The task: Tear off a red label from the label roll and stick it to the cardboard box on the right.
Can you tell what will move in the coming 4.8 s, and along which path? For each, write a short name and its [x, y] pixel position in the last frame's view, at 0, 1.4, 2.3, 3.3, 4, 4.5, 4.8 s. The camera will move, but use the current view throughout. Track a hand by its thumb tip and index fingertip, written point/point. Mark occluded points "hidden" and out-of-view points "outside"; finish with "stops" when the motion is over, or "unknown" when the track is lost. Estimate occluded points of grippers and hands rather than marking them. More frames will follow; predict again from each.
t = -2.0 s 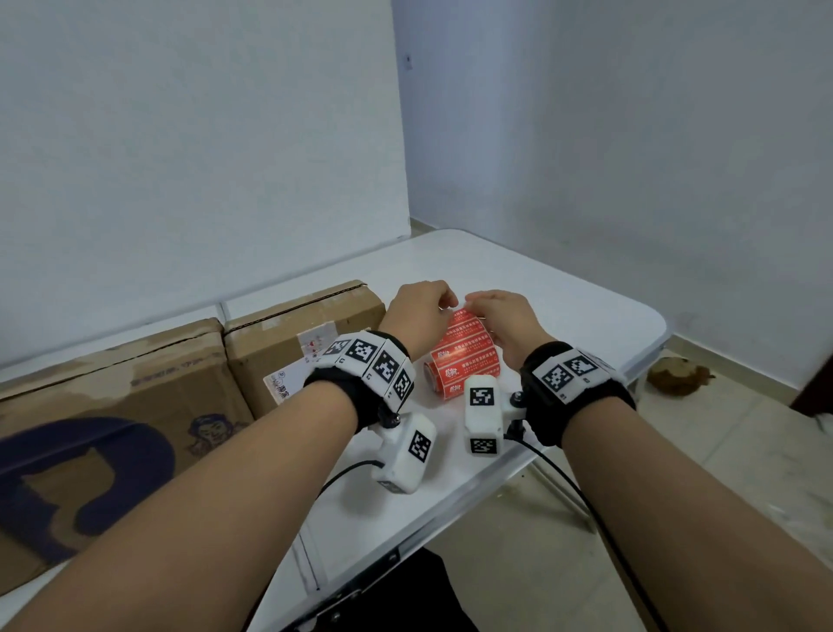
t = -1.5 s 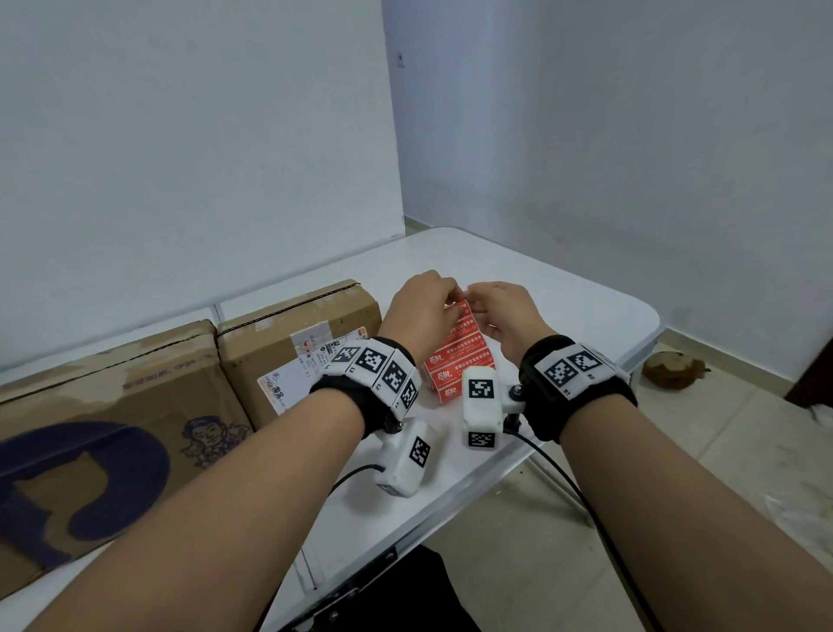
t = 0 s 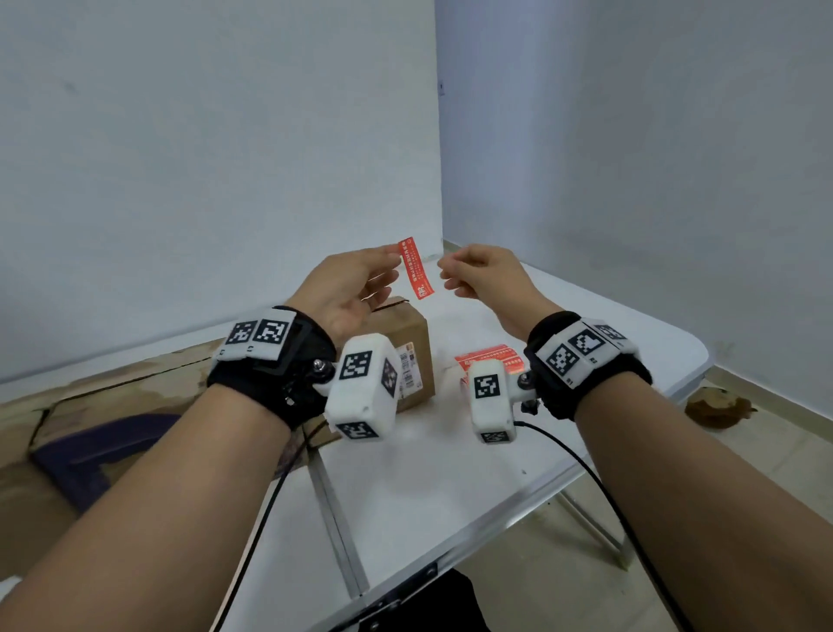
small red label: [415, 267] [359, 278] [350, 311] [353, 316] [352, 323] [349, 332] [354, 331]
left hand: [400, 261]/[407, 251] [326, 334]/[329, 353] [361, 341]/[342, 323] [356, 339]/[354, 334] [355, 343]/[359, 334] [347, 345]/[357, 337] [336, 338]/[345, 339]
right hand: [446, 265]/[441, 266] [369, 271]/[363, 281] [360, 305]/[360, 315] [357, 318]/[361, 319] [357, 328]/[359, 324] [350, 328]/[355, 298] [352, 323]/[363, 302]

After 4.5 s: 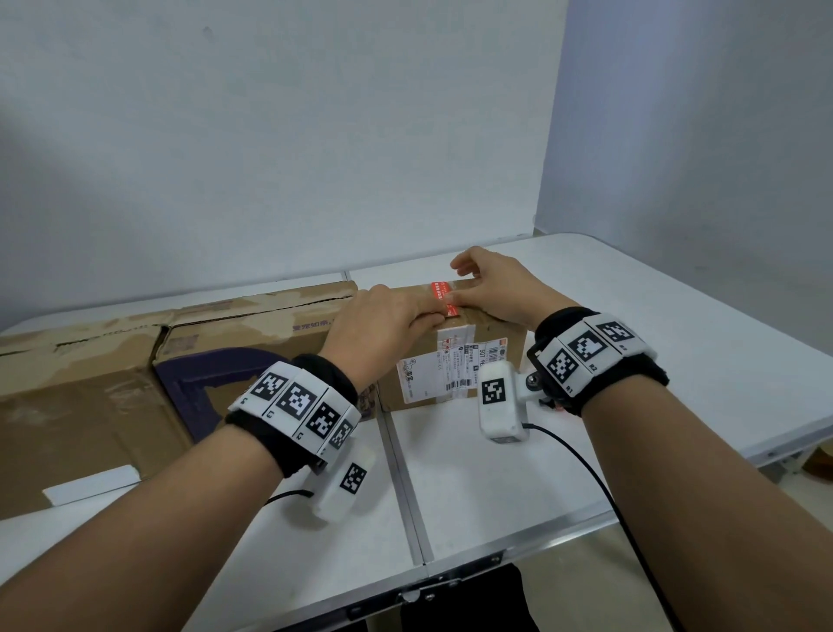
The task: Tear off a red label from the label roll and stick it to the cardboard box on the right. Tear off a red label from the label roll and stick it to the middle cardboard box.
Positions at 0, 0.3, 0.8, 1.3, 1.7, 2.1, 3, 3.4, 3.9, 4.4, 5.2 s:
left hand: [443, 311]/[453, 304] [432, 302]/[439, 306] [423, 298]/[435, 303] [434, 295]/[449, 282] [430, 293]/[444, 277] [446, 315]/[436, 301] [447, 331]/[431, 298] [457, 330]/[445, 283] [448, 329]/[462, 308] [446, 330]/[455, 321] [546, 262]/[559, 272]
right hand: [444, 294]/[452, 265] [447, 290]/[459, 270] [449, 278]/[462, 273] [473, 274]/[460, 278] [473, 274]/[461, 279] [472, 275]/[460, 271] [458, 303]/[455, 289] [458, 296]/[464, 296] [466, 311]/[458, 301] [471, 312]/[458, 300] [608, 326]/[615, 346]

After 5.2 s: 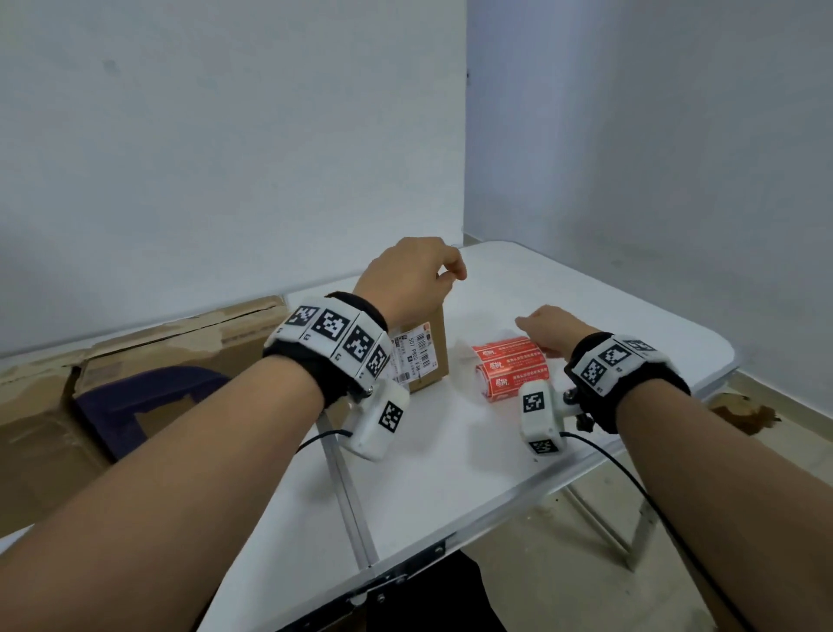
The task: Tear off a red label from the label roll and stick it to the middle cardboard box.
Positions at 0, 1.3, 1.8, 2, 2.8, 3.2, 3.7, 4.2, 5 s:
red label roll: [510, 369] [521, 363] [517, 364] [517, 362] [508, 359] [509, 366] [486, 363] stops
small red label: hidden hidden hidden hidden [509, 313] [481, 269] [418, 264] [379, 275] [205, 279]
left hand: [450, 271]/[463, 278] [521, 304]/[525, 296] [522, 305]/[522, 302] [527, 301]/[523, 297] [514, 314]/[516, 311] [482, 250]/[484, 245] [411, 242]/[414, 237] [358, 246]/[365, 240] [157, 343]/[173, 346]
right hand: [519, 322]/[527, 339] [527, 304]/[520, 302] [522, 300]/[513, 302] [524, 303]/[512, 303] [518, 313]/[503, 313] [518, 320]/[499, 314] [438, 252]/[432, 257] [389, 265]/[387, 269] [216, 272]/[212, 284]

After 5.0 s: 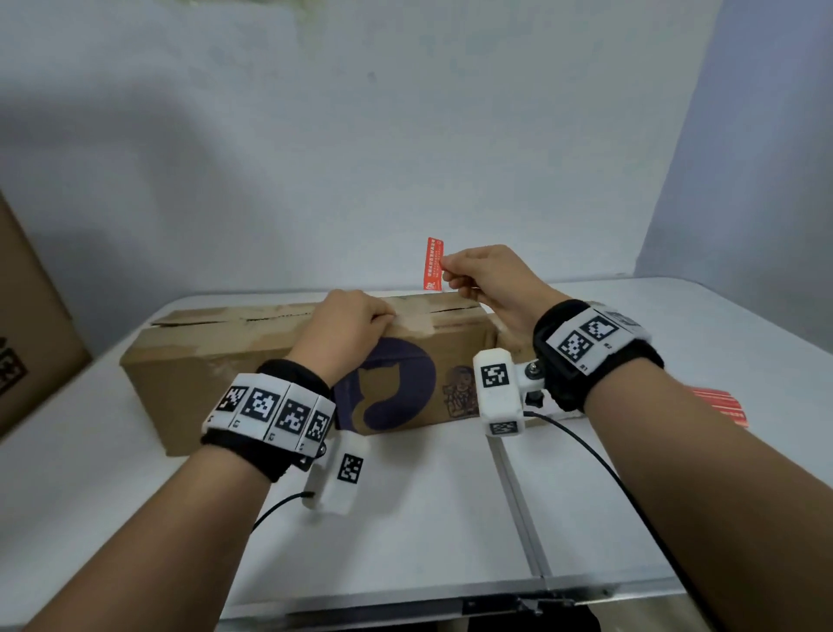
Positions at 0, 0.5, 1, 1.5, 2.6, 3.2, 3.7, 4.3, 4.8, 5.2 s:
small red label: [433, 265] [409, 292] [407, 290] [406, 301] [405, 314] stops
left hand: [388, 311]/[392, 315] [390, 315]/[391, 298] [407, 318]/[406, 306] [402, 320]/[412, 311] [404, 326]/[413, 320] [383, 304]/[398, 299] [382, 312]/[408, 303] [381, 310]/[401, 308] [407, 337]/[402, 309] [407, 340]/[396, 311]
right hand: [444, 260]/[438, 270] [419, 284]/[416, 295] [417, 285]/[415, 297] [413, 304]/[415, 306] [407, 308]/[417, 284] [412, 298]/[419, 292] [419, 296]/[419, 294] [426, 298]/[420, 293] [426, 308]/[405, 313] [435, 322]/[410, 324]

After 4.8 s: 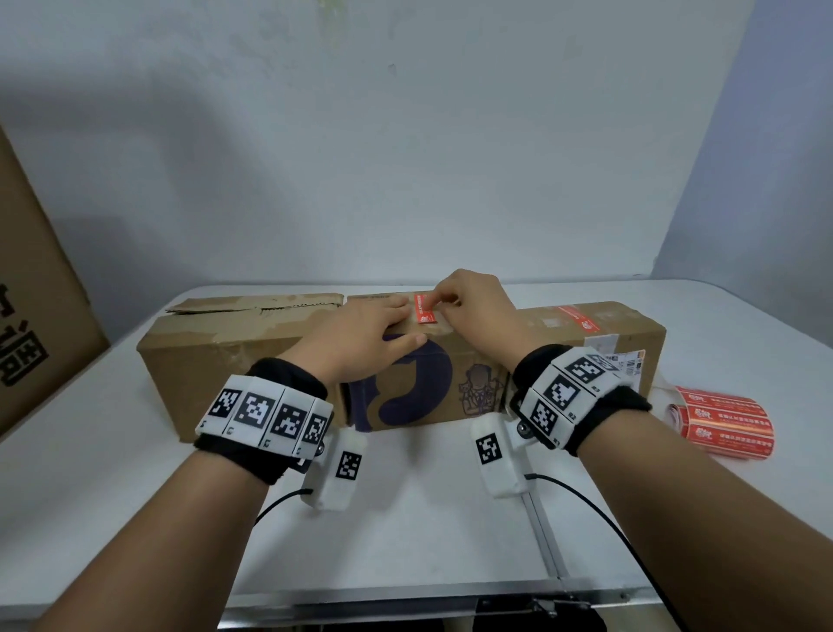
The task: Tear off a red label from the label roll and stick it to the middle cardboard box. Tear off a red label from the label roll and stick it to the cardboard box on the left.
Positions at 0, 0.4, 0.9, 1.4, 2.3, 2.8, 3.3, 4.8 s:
red label roll: [722, 422] [722, 422] [722, 422] [722, 422] [722, 422] [722, 422] [722, 422] [769, 422]
left hand: [426, 331]/[420, 303] [425, 333]/[414, 304] [424, 334]/[419, 292] [420, 337]/[432, 319] [410, 296]/[400, 319] [573, 268]/[564, 281] [715, 326]/[704, 332] [789, 368]/[783, 360]
right hand: [444, 302]/[422, 307] [454, 316]/[428, 318] [464, 321]/[438, 326] [464, 323]/[437, 327] [471, 315]/[444, 322] [650, 307]/[614, 291] [767, 378]/[758, 389] [781, 363]/[774, 358]

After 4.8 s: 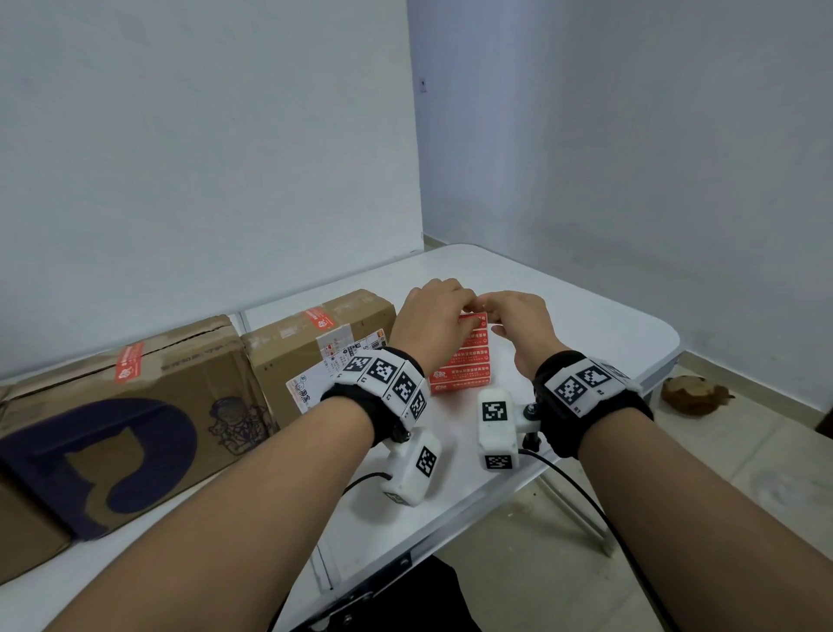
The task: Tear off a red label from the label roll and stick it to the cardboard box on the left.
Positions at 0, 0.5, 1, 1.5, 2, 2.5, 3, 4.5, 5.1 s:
red label roll: [463, 362] [459, 364] [454, 360] [437, 364] [403, 370] [352, 379] [352, 379] hidden hidden
small red label: hidden hidden [450, 321] [385, 288] [332, 284] [300, 287] [160, 266] outside outside
left hand: [479, 310]/[478, 304] [472, 315]/[475, 315] [454, 326]/[457, 322] [387, 272]/[390, 265] [324, 261]/[324, 255] [285, 265]/[290, 260] [51, 310]/[82, 293] outside outside
right hand: [478, 306]/[473, 304] [476, 311]/[469, 306] [464, 317]/[457, 318] [435, 285]/[429, 282] [347, 272]/[348, 276] [308, 276]/[312, 283] [177, 262]/[172, 272] outside outside

